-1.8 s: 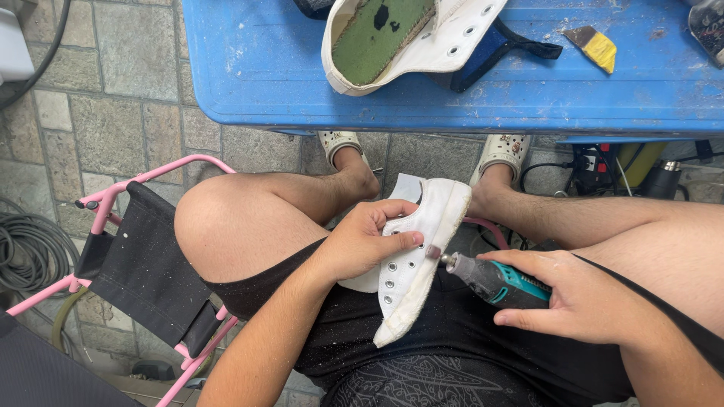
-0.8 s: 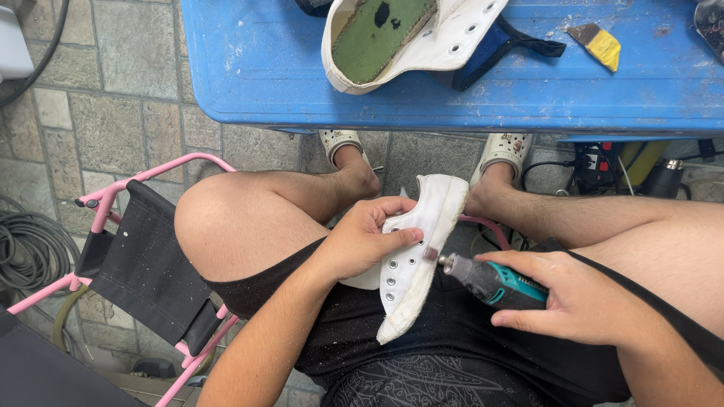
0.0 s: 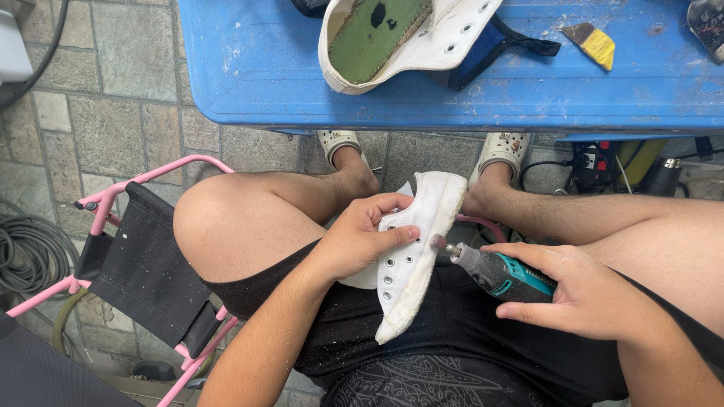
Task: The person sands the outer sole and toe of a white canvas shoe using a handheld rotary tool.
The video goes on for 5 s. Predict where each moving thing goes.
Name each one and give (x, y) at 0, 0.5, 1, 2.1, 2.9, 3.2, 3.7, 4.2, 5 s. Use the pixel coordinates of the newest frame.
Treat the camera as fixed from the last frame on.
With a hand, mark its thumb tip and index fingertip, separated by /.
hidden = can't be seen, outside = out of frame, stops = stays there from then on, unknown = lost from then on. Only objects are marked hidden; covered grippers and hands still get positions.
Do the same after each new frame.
white canvas shoe: (416, 250) (417, 251) (417, 252) (418, 250) (424, 255) (414, 217) (420, 226) (420, 227) (417, 236)
left hand: (418, 234)/(426, 217) (418, 234)/(426, 221) (415, 233)/(423, 220) (417, 234)/(423, 220) (414, 275)/(430, 216) (408, 237)/(408, 172) (414, 242)/(415, 190) (413, 241)/(412, 190) (411, 267)/(424, 229)
right hand: (500, 320)/(477, 251) (500, 328)/(473, 265) (502, 324)/(478, 261) (500, 329)/(473, 265) (517, 320)/(491, 252) (504, 319)/(479, 256) (494, 314)/(473, 250) (488, 320)/(466, 258) (506, 317)/(480, 252)

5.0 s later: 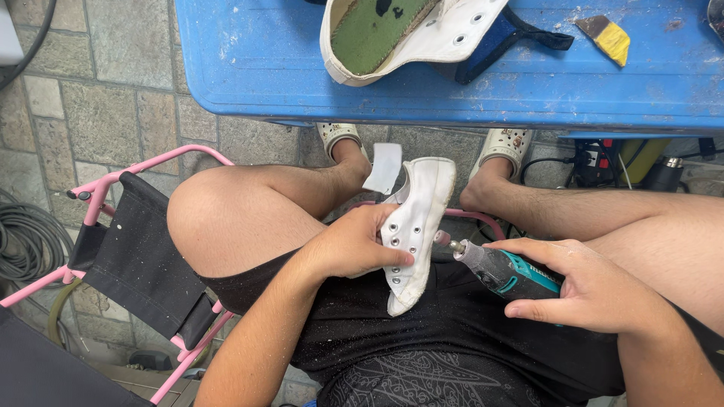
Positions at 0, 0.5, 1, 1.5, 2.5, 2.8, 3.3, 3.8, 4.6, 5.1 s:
white canvas shoe: (417, 232) (407, 223) (409, 228) (409, 230) (409, 231) (411, 232) (410, 238) (410, 238) (397, 327) (366, 348)
teal and grey rotary tool: (512, 275) (497, 276) (489, 278) (482, 286) (481, 287) (482, 287) (485, 284) (489, 281) (521, 320) (508, 381)
left hand: (411, 264)/(425, 225) (407, 234)/(401, 224) (408, 239)/(407, 229) (408, 239)/(402, 232) (408, 240)/(388, 236) (410, 240)/(404, 230) (411, 239)/(402, 228) (409, 239)/(392, 235) outside/(395, 373) outside/(394, 369)
right hand: (507, 315)/(481, 249) (489, 315)/(470, 251) (482, 316)/(466, 254) (482, 323)/(456, 259) (479, 325)/(456, 263) (481, 325)/(458, 263) (481, 324)/(458, 259) (483, 323)/(461, 258) (525, 352)/(507, 290) outside/(497, 347)

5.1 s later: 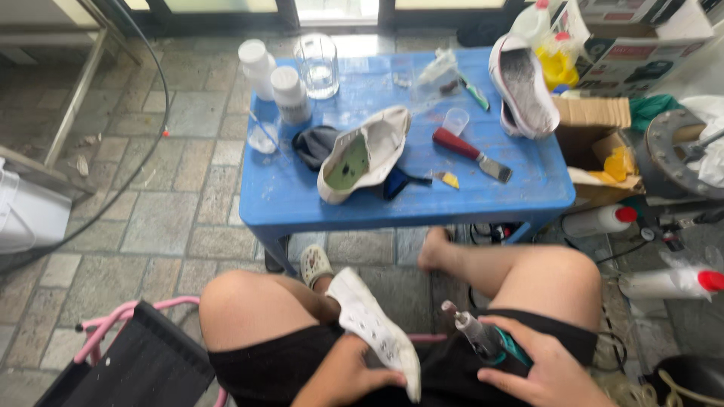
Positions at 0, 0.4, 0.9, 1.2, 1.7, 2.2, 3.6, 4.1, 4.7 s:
white canvas shoe: (372, 328) (352, 249) (405, 257) (409, 251) (409, 253) (409, 254) (407, 253) (408, 253) (413, 256)
teal and grey rotary tool: (493, 344) (519, 327) (511, 295) (508, 298) (502, 305) (496, 305) (495, 297) (495, 301) (499, 302)
left hand: (399, 382)/(397, 346) (372, 327)/(377, 285) (419, 322)/(431, 282) (424, 307)/(437, 290) (416, 285)/(429, 284) (418, 284)/(427, 283) (416, 283)/(426, 283) (416, 286)/(430, 278) (422, 278)/(434, 282)
right hand: (485, 375)/(482, 317) (505, 355)/(496, 287) (498, 323)/(490, 262) (500, 325)/(486, 264) (496, 331)/(481, 273) (489, 330)/(473, 273) (487, 325)/(476, 270) (490, 325)/(474, 270) (494, 326)/(477, 270)

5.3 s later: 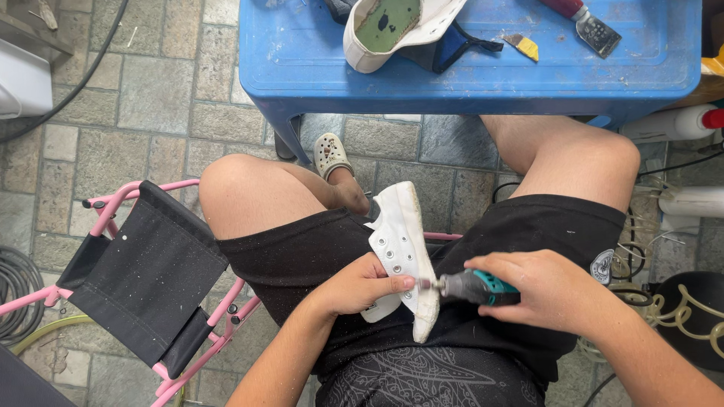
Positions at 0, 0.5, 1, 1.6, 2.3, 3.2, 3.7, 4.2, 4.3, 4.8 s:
white canvas shoe: (404, 256) (405, 252) (405, 226) (406, 218) (362, 137) (319, 154) (320, 149) (316, 154) (319, 160) (322, 163)
teal and grey rotary tool: (484, 287) (488, 282) (495, 271) (493, 263) (522, 236) (501, 194) (482, 206) (468, 212) (467, 214) (453, 204)
left hand: (411, 283)/(424, 276) (410, 284)/(426, 274) (413, 269)/(429, 255) (418, 256)/(432, 246) (418, 160)/(411, 145) (348, 208)/(354, 184) (335, 186)/(337, 178) (344, 194)/(358, 193) (348, 202)/(358, 201) (354, 194)/(369, 193)
right hand: (480, 314)/(461, 261) (482, 309)/(465, 257) (485, 297)/(473, 243) (486, 287)/(477, 234) (502, 259)/(498, 205) (487, 233)/(477, 168) (477, 241)/(459, 179) (464, 247)/(445, 188) (466, 248)/(445, 190) (455, 234)/(432, 179)

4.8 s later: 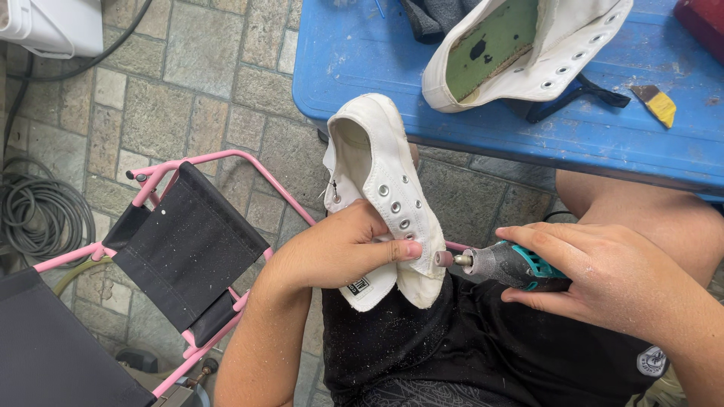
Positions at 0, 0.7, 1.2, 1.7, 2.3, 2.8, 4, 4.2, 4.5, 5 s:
teal and grey rotary tool: (519, 267) (515, 265) (512, 275) (512, 271) (513, 274) stops
right hand: (513, 301)/(500, 229) (508, 299)/(499, 231) (506, 306)/(497, 241) stops

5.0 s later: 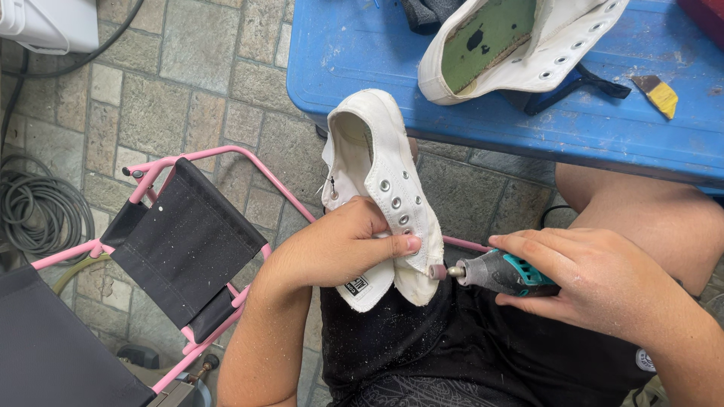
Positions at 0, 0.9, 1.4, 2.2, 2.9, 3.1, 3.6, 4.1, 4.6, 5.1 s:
white canvas shoe: (384, 198) (384, 198) (384, 199) (357, 204) (389, 213) (392, 214) (395, 209) (396, 212) stops
teal and grey rotary tool: (511, 275) (513, 274) (510, 272) (550, 295) (577, 293) (575, 286) (562, 269) stops
left hand: (415, 246)/(423, 245) (412, 247)/(423, 227) (413, 247)/(424, 229) (389, 235)/(394, 232) (441, 224)/(437, 220) (446, 233)/(448, 215) (461, 216)/(448, 213) (467, 221)/(462, 227) stops
right hand: (507, 306)/(496, 242) (506, 305)/(497, 240) (503, 304)/(493, 239) (536, 331)/(529, 256) (549, 324)/(564, 250) (545, 315)/(567, 245) (544, 298)/(559, 234) (541, 288)/(555, 224) (541, 286)/(555, 224) (545, 291)/(556, 229)

